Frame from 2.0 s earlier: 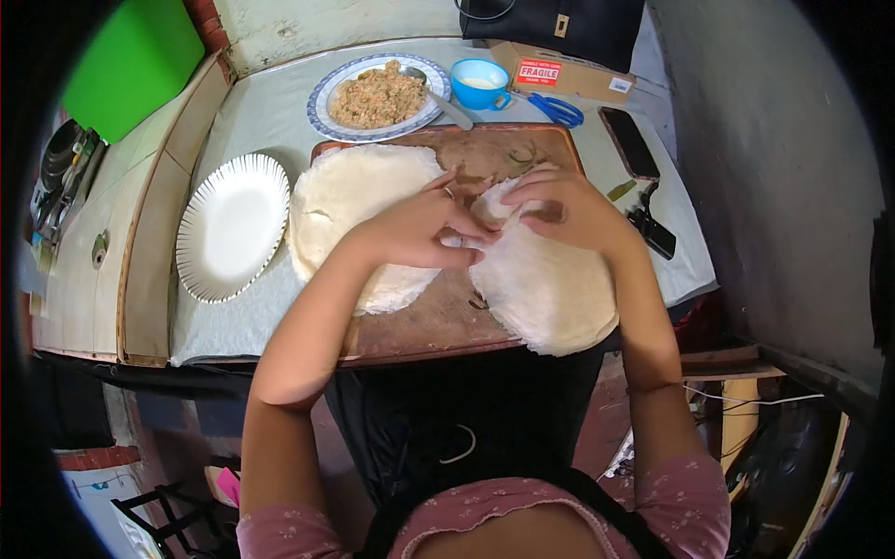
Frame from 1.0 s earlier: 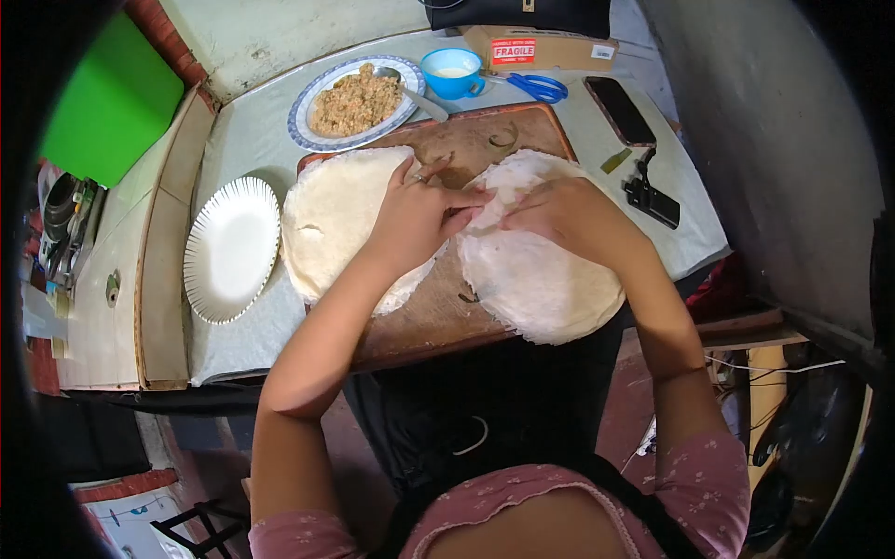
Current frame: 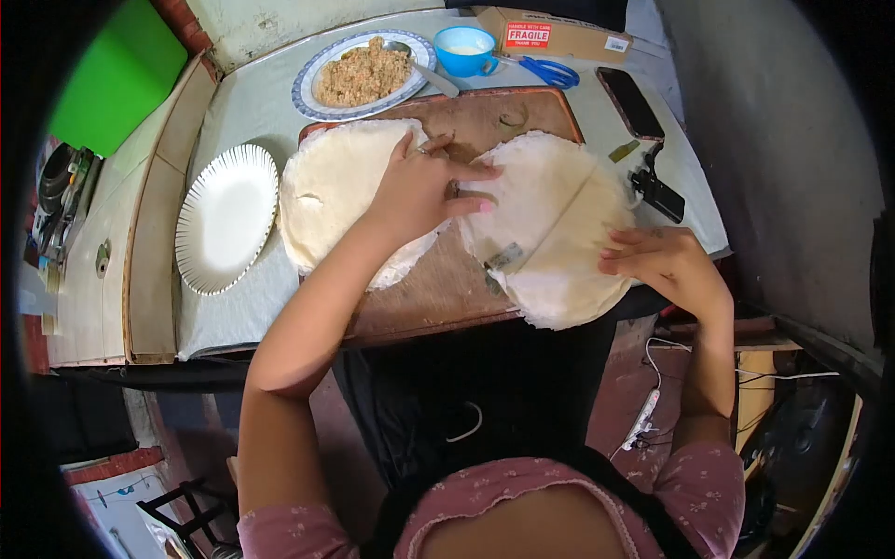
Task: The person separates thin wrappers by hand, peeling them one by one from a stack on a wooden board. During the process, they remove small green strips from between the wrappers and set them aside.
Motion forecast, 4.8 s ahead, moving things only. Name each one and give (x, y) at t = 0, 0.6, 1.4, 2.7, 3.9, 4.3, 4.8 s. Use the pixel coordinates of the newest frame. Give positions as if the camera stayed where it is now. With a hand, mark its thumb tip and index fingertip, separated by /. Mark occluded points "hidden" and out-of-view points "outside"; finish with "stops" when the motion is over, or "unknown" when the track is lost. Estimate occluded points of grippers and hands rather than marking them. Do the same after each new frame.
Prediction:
thin round wrapper: (573, 259) (613, 287) (610, 284) (541, 255) (550, 206) stops
stack of thin wrappers: (524, 193) (536, 219) (546, 216) (502, 278) stops
left hand: (486, 212)/(493, 175) (484, 210)/(492, 175) (565, 252)/(584, 196) (476, 193)/(483, 187) (466, 223)/(463, 182) (467, 234)/(465, 180) (465, 257)/(489, 171)
right hand: (627, 276)/(608, 262) (685, 356)/(674, 342) (630, 226)/(627, 224) (587, 253)/(597, 231) (485, 242)/(502, 226) (489, 242)/(505, 228) (490, 243)/(501, 233)

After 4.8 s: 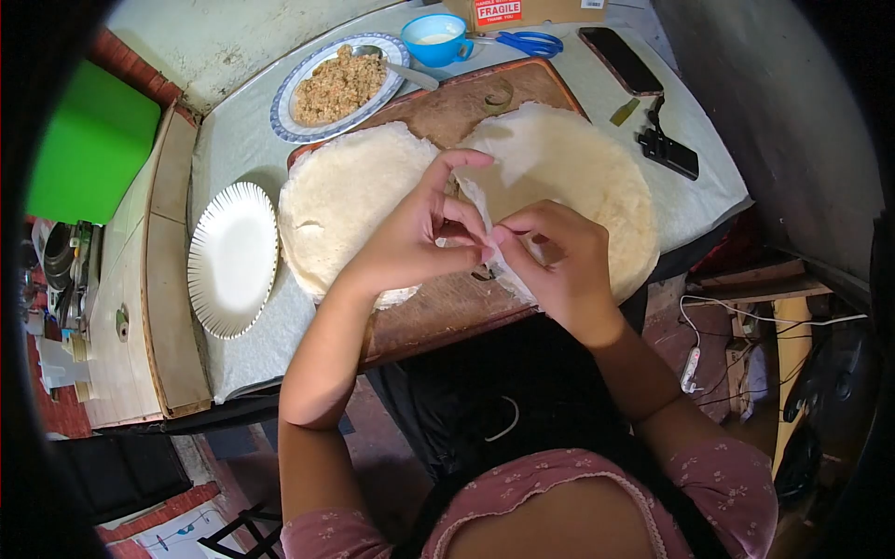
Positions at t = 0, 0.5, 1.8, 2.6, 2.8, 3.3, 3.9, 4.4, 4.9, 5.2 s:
thin round wrapper: (562, 189) (562, 189) (529, 177) (553, 200) (556, 195) stops
left hand: (475, 260)/(484, 163) (478, 253)/(483, 166) (447, 190)/(438, 122) (463, 233)/(477, 151) (464, 235)/(481, 150) (476, 228)/(486, 156) (467, 231)/(491, 162) (467, 236)/(494, 170) (477, 248)/(505, 174) (470, 247)/(508, 178)
right hand: (499, 241)/(509, 229) (509, 244)/(517, 220) (588, 240)/(591, 230) (533, 280)/(544, 269) (524, 259)/(542, 243) (499, 238)/(518, 211) (491, 245)/(511, 204) (498, 234)/(506, 222) stops

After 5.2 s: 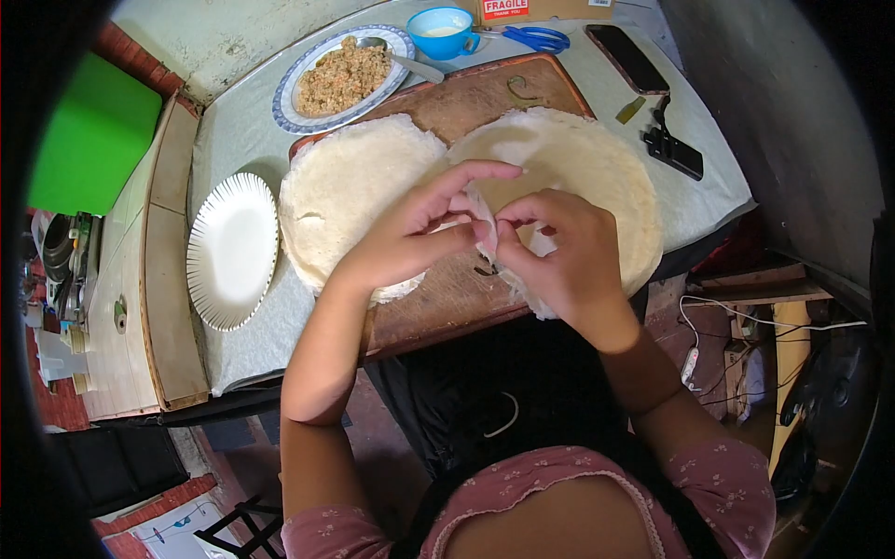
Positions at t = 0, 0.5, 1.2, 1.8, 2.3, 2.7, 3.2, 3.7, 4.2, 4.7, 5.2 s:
thin round wrapper: (562, 189) (561, 191) (562, 188) (562, 192) (559, 189) (562, 193) (566, 194) (566, 193) (564, 197) (560, 211) (551, 223)
left hand: (474, 241)/(513, 172) (471, 239)/(510, 169) (468, 243)/(503, 152) (471, 222)/(481, 134) (472, 213)/(460, 130) (467, 197)/(450, 121) (478, 208)/(466, 124) (473, 215)/(470, 131) (477, 227)/(478, 134) (490, 224)/(489, 129) (487, 212)/(487, 136)
right hand: (499, 232)/(510, 221) (498, 240)/(512, 230) (500, 208)/(510, 211) (520, 193)/(528, 193) (521, 195)/(525, 194) (474, 233)/(493, 180) (490, 224)/(495, 154) (526, 201)/(509, 173) (509, 213)/(491, 191) (521, 205)/(512, 184) (532, 205)/(530, 174)

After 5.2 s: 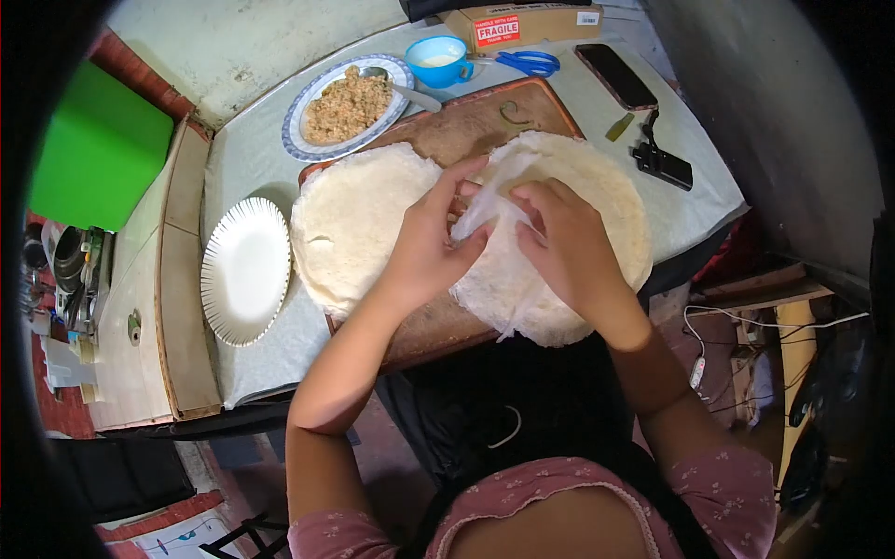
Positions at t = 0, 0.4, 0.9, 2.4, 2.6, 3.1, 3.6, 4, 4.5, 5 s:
thin round wrapper: (543, 240) (526, 262) (520, 278) (544, 284) (542, 287) (551, 259) (570, 240) (596, 228) (663, 201) (533, 200)
thin round wrapper: hidden hidden hidden hidden hidden hidden (519, 263) (533, 254) (551, 238) (526, 252)
left hand: (483, 233)/(481, 162) (468, 238)/(465, 166) (488, 231)/(486, 176) (495, 262)/(484, 246) (497, 263)/(475, 262) (494, 256)/(446, 272) (488, 242)/(453, 269) (489, 238)/(457, 267) (484, 230)/(456, 263) (459, 211)/(420, 147)
right hand: (524, 224)/(521, 196) (528, 203)/(532, 157) (507, 221)/(523, 204) (522, 233)/(529, 197) (515, 242)/(517, 215) (568, 198)/(571, 193) (625, 172)/(622, 172) (652, 164)/(649, 168) (711, 157)/(708, 157) (612, 100)/(599, 93)

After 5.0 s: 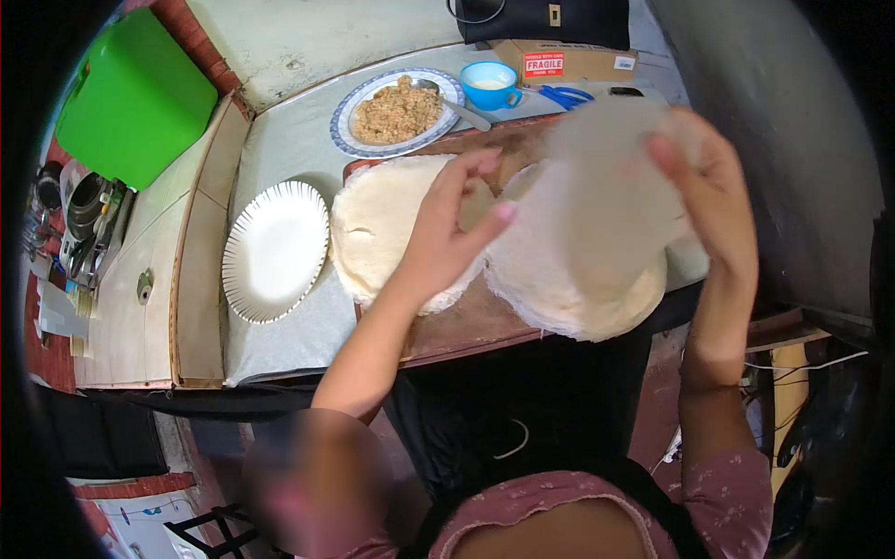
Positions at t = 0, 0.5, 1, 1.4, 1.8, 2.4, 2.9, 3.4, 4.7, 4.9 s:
thin round wrapper: (613, 196) (384, 247) (412, 238) (429, 212) stops
thin round wrapper: (559, 266) (559, 266) (559, 266) (582, 257) (586, 256) (578, 246) (571, 236) (599, 239) (582, 214) (580, 214)
left hand: (509, 219)/(480, 157) (357, 219)/(366, 190) (352, 204)/(352, 188) (509, 210)/(506, 187) (527, 190)/(523, 166) (513, 173)/(512, 170) (508, 163)/(506, 148) (559, 314)/(557, 309) (543, 254)/(555, 195) (548, 247)/(543, 161)
right hand: (655, 139)/(642, 132) (435, 206)/(421, 160) (571, 178)/(567, 149) (585, 199)/(589, 178) (585, 195)/(589, 169) (599, 182)/(597, 173) (602, 195)/(597, 194) (661, 248)/(679, 238) (556, 252)/(567, 220) (559, 250)/(568, 222)

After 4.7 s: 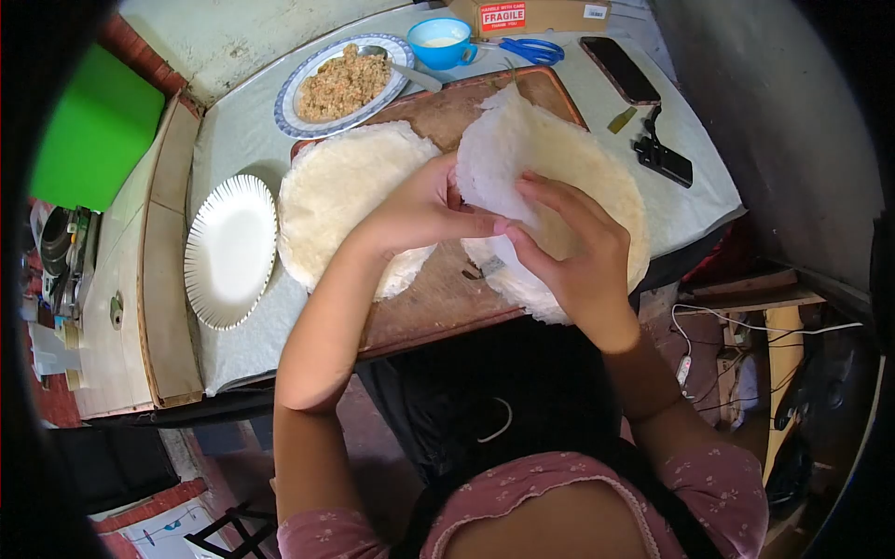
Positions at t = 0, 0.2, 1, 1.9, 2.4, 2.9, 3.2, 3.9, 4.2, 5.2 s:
thin round wrapper: (543, 182) (541, 182) (542, 210) (545, 213) (555, 207) (555, 216) (554, 218) (549, 216) (537, 208) (576, 212)
left hand: (503, 229)/(516, 158) (509, 219)/(498, 120) (493, 233)/(469, 105) (500, 219)/(484, 102) (504, 233)/(495, 109) (504, 233)/(512, 130) (503, 194)/(512, 171) (490, 171)/(501, 180) (475, 153)/(494, 149) (495, 172)/(496, 186)
right hand: (519, 226)/(529, 188) (522, 223)/(530, 189) (552, 198)/(553, 179) (557, 210)/(558, 196) (523, 232)/(517, 188) (523, 227)/(502, 169) (525, 221)/(513, 165) (523, 211)/(535, 158) (588, 153)/(599, 116) (596, 138)/(586, 110)

